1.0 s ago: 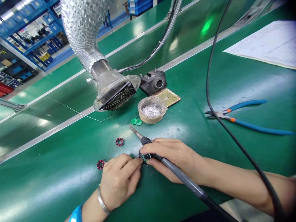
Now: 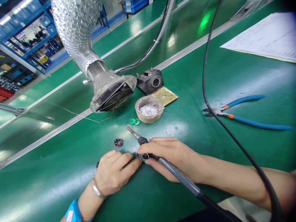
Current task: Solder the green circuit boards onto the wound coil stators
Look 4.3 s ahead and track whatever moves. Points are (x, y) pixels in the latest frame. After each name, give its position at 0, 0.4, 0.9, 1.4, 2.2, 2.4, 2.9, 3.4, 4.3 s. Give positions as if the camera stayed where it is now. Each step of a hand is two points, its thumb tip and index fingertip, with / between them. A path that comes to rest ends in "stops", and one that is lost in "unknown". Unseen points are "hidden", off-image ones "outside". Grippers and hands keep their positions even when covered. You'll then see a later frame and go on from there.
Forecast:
soldering iron: (168, 165) (168, 166) (168, 163) (170, 160) (172, 159) (170, 159) (165, 161) (165, 159) (165, 158)
left hand: (134, 164)/(140, 159) (133, 161)/(137, 160) (136, 162)/(138, 160) (144, 165)/(141, 156) (140, 159)/(145, 162) (141, 160)/(141, 160) (139, 160)/(141, 160) (137, 160)/(142, 160) (140, 163)/(140, 152)

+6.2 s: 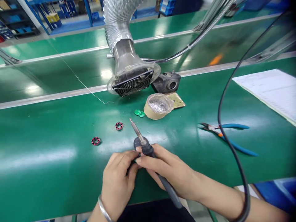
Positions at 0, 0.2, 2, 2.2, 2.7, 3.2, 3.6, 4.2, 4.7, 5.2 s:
soldering iron: hidden (156, 168) hidden (149, 162) (155, 154) (162, 148) (167, 138) (168, 144) (173, 141) (180, 136)
coil stator with attached green board: (137, 160) (138, 159) hidden hidden (137, 160) (137, 158) (82, 124) (93, 126) stops
red wound coil stator: (119, 126) (119, 126) (119, 126) (119, 126) (119, 126) (119, 126) (119, 126) (128, 132) (141, 142) (141, 142)
round green circuit board: hidden hidden hidden hidden hidden hidden (136, 112) (136, 112) (136, 112) (136, 124)
left hand: (137, 161)/(140, 155) (137, 162)/(141, 158) (137, 162)/(142, 159) (137, 162)/(141, 164) (135, 163)/(141, 157) (136, 163)/(142, 153) (87, 132)/(84, 124) (131, 135)/(134, 127) (135, 141)/(143, 125) (142, 122)/(139, 125)

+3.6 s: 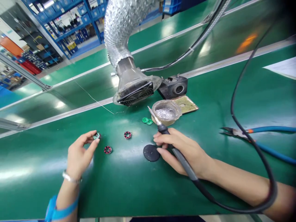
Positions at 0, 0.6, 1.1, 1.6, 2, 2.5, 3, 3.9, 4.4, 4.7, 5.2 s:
soldering iron: (175, 148) (177, 155) (182, 151) (187, 146) (172, 148) (167, 145) (168, 151) (166, 149) (171, 148) (171, 156) (176, 156)
coil stator with attached green board: (96, 136) (106, 136) stops
red wound coil stator: (128, 135) (137, 141) (150, 152) (150, 152) (150, 152) (150, 154) (150, 151) (152, 154) (155, 154) (154, 156) (153, 152)
round green circuit board: (145, 120) (145, 120) (145, 120) (145, 133) (154, 148) (153, 151) (151, 151) (151, 153) (153, 151) (152, 155) (152, 151)
left hand: (100, 142)/(98, 135) (140, 144)/(142, 136) (144, 151)/(151, 135) (149, 132)/(148, 134) (138, 152)/(142, 145) (147, 158)/(147, 152) (137, 157)/(145, 161) (143, 151)/(145, 154) (148, 153)/(145, 154) (147, 153)/(145, 155) (144, 155)/(148, 156)
right hand: (163, 150)/(157, 144) (167, 150)/(160, 147) (172, 147)/(166, 145) (170, 143)/(167, 138) (157, 153)/(154, 144) (153, 159)/(150, 143) (158, 152)/(150, 147) (158, 151)/(149, 147) (159, 149)/(154, 146) (157, 154)/(150, 153) (163, 152)/(154, 149)

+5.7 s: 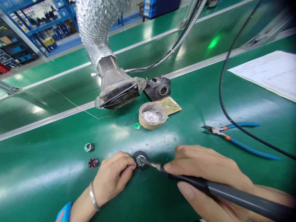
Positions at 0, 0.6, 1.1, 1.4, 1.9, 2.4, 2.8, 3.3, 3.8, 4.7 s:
soldering iron: (178, 177) (199, 194) (205, 197) (189, 175) (161, 163) (158, 162) (181, 175) (193, 199) (191, 199) (193, 202)

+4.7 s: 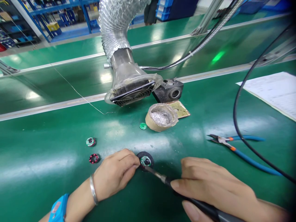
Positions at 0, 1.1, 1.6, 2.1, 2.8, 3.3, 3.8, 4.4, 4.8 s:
soldering iron: (215, 212) (168, 169) (168, 170) (169, 177) (224, 191) (216, 191) (200, 178) (187, 168) (169, 171)
left hand: (134, 166)/(140, 166) (134, 166)/(141, 169) (142, 165)/(138, 170) (144, 166)/(135, 169) (139, 165)/(136, 168) (138, 165)/(136, 169) (138, 165)/(136, 168) (146, 171)/(139, 160) (142, 169)/(142, 158)
right hand: (185, 193)/(171, 188) (152, 160)/(142, 158) (155, 161)/(142, 160) (157, 168)/(144, 167) (192, 183)/(181, 179) (190, 183)/(176, 182) unknown

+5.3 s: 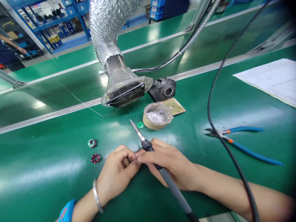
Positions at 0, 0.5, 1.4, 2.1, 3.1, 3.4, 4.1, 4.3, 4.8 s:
soldering iron: (162, 170) (166, 170) (193, 176) (193, 176) (198, 175) (181, 167) (173, 165) (171, 167) (164, 169)
round green circuit board: (141, 159) (141, 158) (143, 159) (144, 159) (144, 159) (143, 159) (150, 160) (147, 160) (144, 164)
left hand: (139, 161)/(138, 165) (134, 161)/(135, 166) (133, 163)/(135, 167) (132, 164)/(135, 167) (133, 163)/(136, 166) (133, 163)/(136, 166) (140, 163)/(141, 159) (138, 162)/(143, 164) (138, 165)/(143, 165)
right hand: (149, 162)/(139, 162) (153, 162)/(141, 159) (173, 171)/(159, 170) (172, 172)/(160, 171) (178, 171)/(163, 168) (162, 160)/(150, 152) (157, 162)/(148, 157) (155, 163)/(147, 159) (149, 163)/(140, 161)

